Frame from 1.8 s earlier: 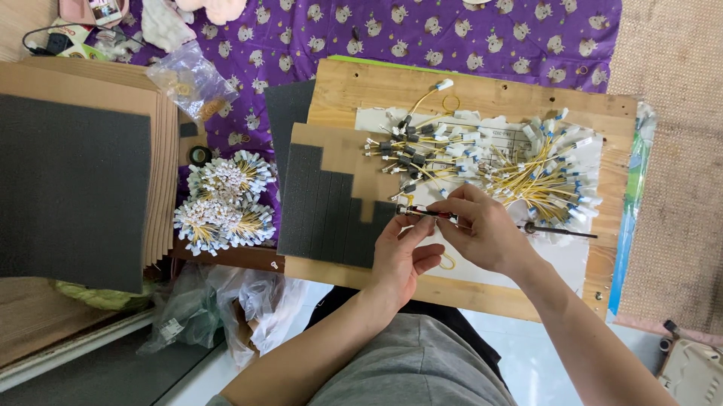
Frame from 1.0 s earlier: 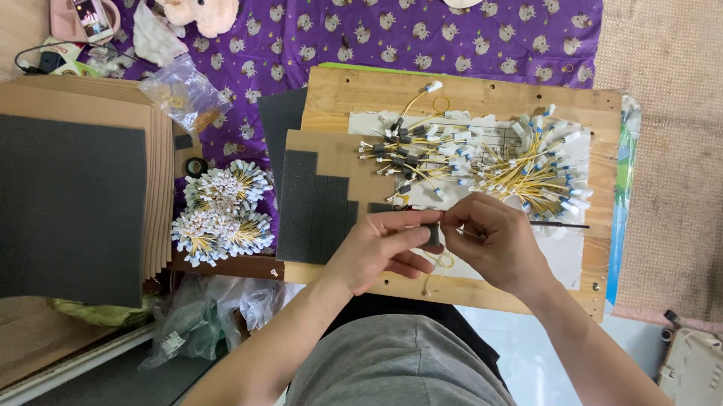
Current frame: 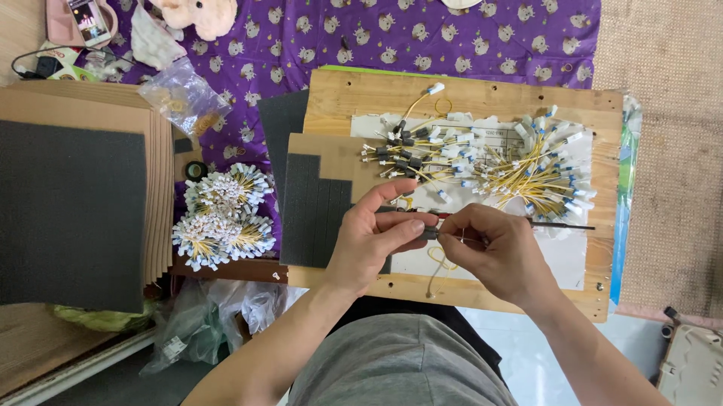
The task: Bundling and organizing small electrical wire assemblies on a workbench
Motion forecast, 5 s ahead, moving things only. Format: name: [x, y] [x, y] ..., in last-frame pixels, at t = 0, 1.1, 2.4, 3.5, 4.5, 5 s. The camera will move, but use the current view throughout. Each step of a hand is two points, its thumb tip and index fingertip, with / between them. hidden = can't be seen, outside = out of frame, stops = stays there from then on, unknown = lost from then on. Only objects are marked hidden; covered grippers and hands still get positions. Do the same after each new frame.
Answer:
small gray foam strip: hidden hidden hidden [394, 233] [428, 226] [425, 224]
left hand: [423, 226]/[416, 185] [474, 262]/[459, 262] [355, 187]/[354, 188] [394, 244]/[384, 222] [428, 231]/[420, 232] [431, 218]/[418, 226]
right hand: [442, 240]/[444, 237] [527, 203]/[462, 175] [447, 219]/[436, 225] [448, 225]/[438, 217] stops

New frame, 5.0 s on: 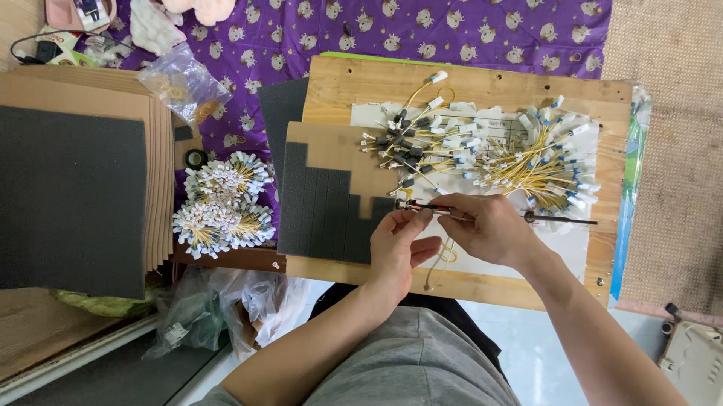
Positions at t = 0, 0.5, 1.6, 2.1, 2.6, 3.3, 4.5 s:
yellow wire with white connectors: [432, 209] [433, 223] [442, 227] [423, 228] [429, 236] [425, 235] [417, 222]
small gray foam strip: [424, 215] [428, 209] [426, 224] [412, 230] [416, 227] [413, 236] [409, 220]
left hand: [430, 210]/[417, 217] [385, 181]/[436, 195] [432, 231]/[436, 223] [420, 223]/[421, 226] [422, 235]/[413, 256] [405, 244]/[429, 224] [409, 232]/[409, 208]
right hand: [448, 220]/[436, 207] [451, 226]/[450, 220] [445, 233]/[446, 231] [429, 237]/[420, 237] [424, 243]/[427, 239] [421, 239]/[423, 243] [429, 227]/[428, 223]

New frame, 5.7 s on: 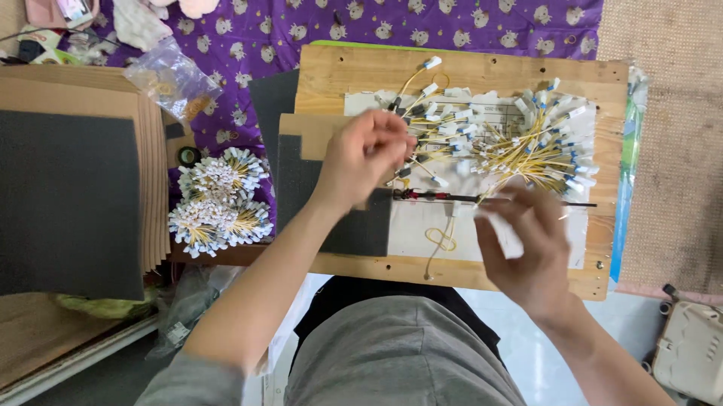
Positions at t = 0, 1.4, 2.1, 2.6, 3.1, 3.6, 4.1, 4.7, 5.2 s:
yellow wire with white connectors: hidden [424, 191] [428, 193] [431, 196] [433, 204] [429, 216] [433, 210] hidden hidden
small gray foam strip: hidden [344, 170] [423, 206] [424, 204] [425, 208] [429, 223] [421, 210] hidden hidden
left hand: [404, 145]/[408, 127] [345, 180]/[332, 172] [419, 213]/[414, 212] [428, 203]/[419, 207] [400, 198]/[438, 214] [434, 235]/[437, 190] [411, 220]/[417, 171] [436, 206]/[442, 190] [334, 121]/[342, 100]
right hand: [483, 215]/[483, 209] [439, 198]/[436, 197] [442, 199]/[429, 188] [443, 201]/[430, 189] [445, 206]/[446, 202] [448, 218]/[449, 215] [439, 217]/[440, 220] [436, 213]/[430, 213] [541, 138]/[519, 126]

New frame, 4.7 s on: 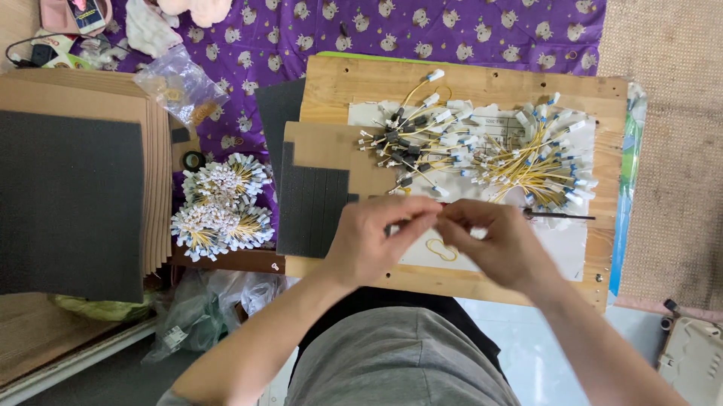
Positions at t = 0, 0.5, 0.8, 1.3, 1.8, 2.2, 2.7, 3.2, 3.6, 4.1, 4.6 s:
yellow wire with white connectors: hidden hidden hidden [433, 185] [421, 202] [436, 206] [439, 205] [436, 205] [441, 204] [446, 210] [439, 212]
small gray foam strip: [288, 155] [284, 159] [281, 161] [277, 165] [336, 178] [421, 223] [428, 219] [425, 221] [431, 209] [433, 226] [425, 213]
left hand: [436, 218]/[443, 203] [338, 133]/[347, 112] [292, 181]/[299, 148] [292, 176]/[266, 156] [338, 189]/[322, 181] [426, 226]/[418, 227] [430, 216]/[425, 221] [430, 211]/[424, 219] [435, 226]/[429, 252] [431, 221]/[439, 205] [389, 184]/[410, 164]
right hand: [436, 225]/[431, 225] [541, 154]/[519, 141] [549, 148]/[533, 146] [434, 205]/[437, 198] [424, 205]/[426, 202] [437, 213]/[444, 197] [439, 214]/[438, 200] [439, 214]/[437, 202] [446, 203]/[448, 198] [448, 216]/[454, 212] [443, 218]/[448, 214]

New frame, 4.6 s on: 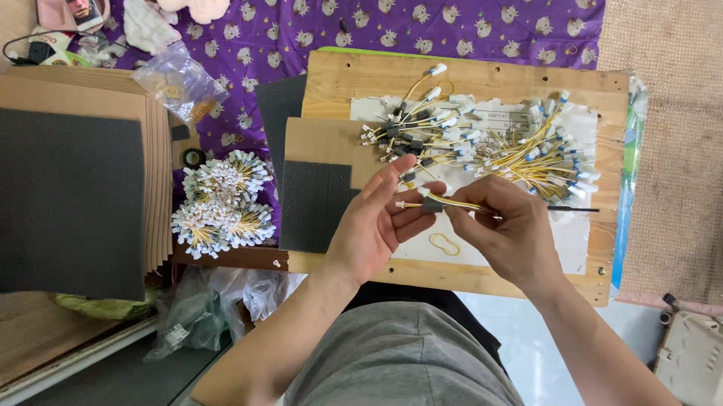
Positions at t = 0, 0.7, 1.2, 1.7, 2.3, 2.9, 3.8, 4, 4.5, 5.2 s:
yellow wire with white connectors: hidden hidden [434, 181] [425, 187] [427, 198] [431, 198] [443, 205] [430, 200] [432, 206] hidden
small gray foam strip: hidden hidden hidden [343, 180] [420, 222] [428, 209] [434, 211] [430, 196] [433, 207] hidden
left hand: [393, 176]/[413, 156] [437, 214]/[427, 156] [372, 149]/[381, 127] [335, 190]/[351, 170] [417, 232]/[408, 229] [431, 210]/[419, 217] [438, 221]/[430, 174] [430, 208]/[414, 163] [438, 226]/[424, 163] [349, 159]/[357, 139]
right hand: [447, 210]/[452, 206] [451, 203]/[450, 205] [452, 201]/[439, 194] [442, 203]/[432, 196] [445, 208]/[434, 195] [447, 207]/[435, 194] [452, 208]/[448, 208] [447, 210]/[444, 206] [450, 211]/[447, 216] [529, 153]/[519, 148]

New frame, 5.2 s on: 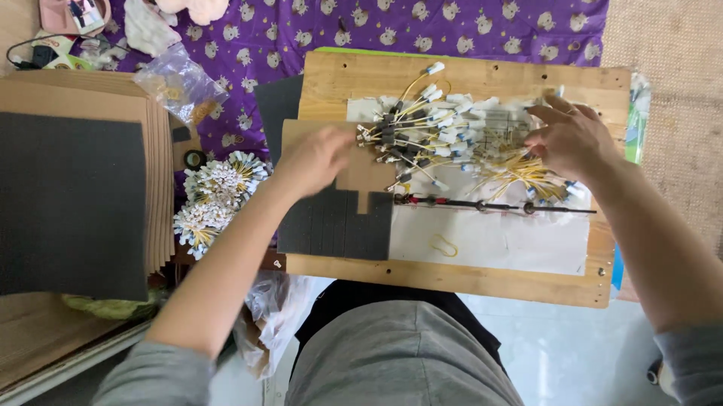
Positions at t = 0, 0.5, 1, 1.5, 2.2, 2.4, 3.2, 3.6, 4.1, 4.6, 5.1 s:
bunch of yellow wires: hidden [554, 150] [473, 205] [462, 197] [468, 190] [465, 187] [473, 191] [472, 190] [475, 191] [488, 191] [473, 208]
small gray foam strip: hidden hidden [349, 181] [347, 191] [425, 220] [423, 219] [428, 210] [427, 208] [428, 205] [429, 182] [429, 196]
left hand: [346, 160]/[354, 140] [331, 192]/[324, 175] [360, 181]/[334, 184] [355, 191]/[336, 198] [424, 225]/[413, 229] [421, 223]/[410, 229] [425, 217]/[415, 225] [423, 213]/[416, 223] [435, 198]/[431, 220] [426, 192]/[440, 193] [421, 208]/[434, 189]
right hand: [530, 153]/[520, 147] [555, 158]/[563, 173] [447, 205]/[453, 197] [427, 207]/[432, 200] [438, 199]/[448, 199] [432, 206]/[445, 202] [444, 201]/[451, 196] [443, 201]/[450, 198] [442, 202]/[448, 195] [452, 197]/[462, 192] [463, 173]/[454, 192]

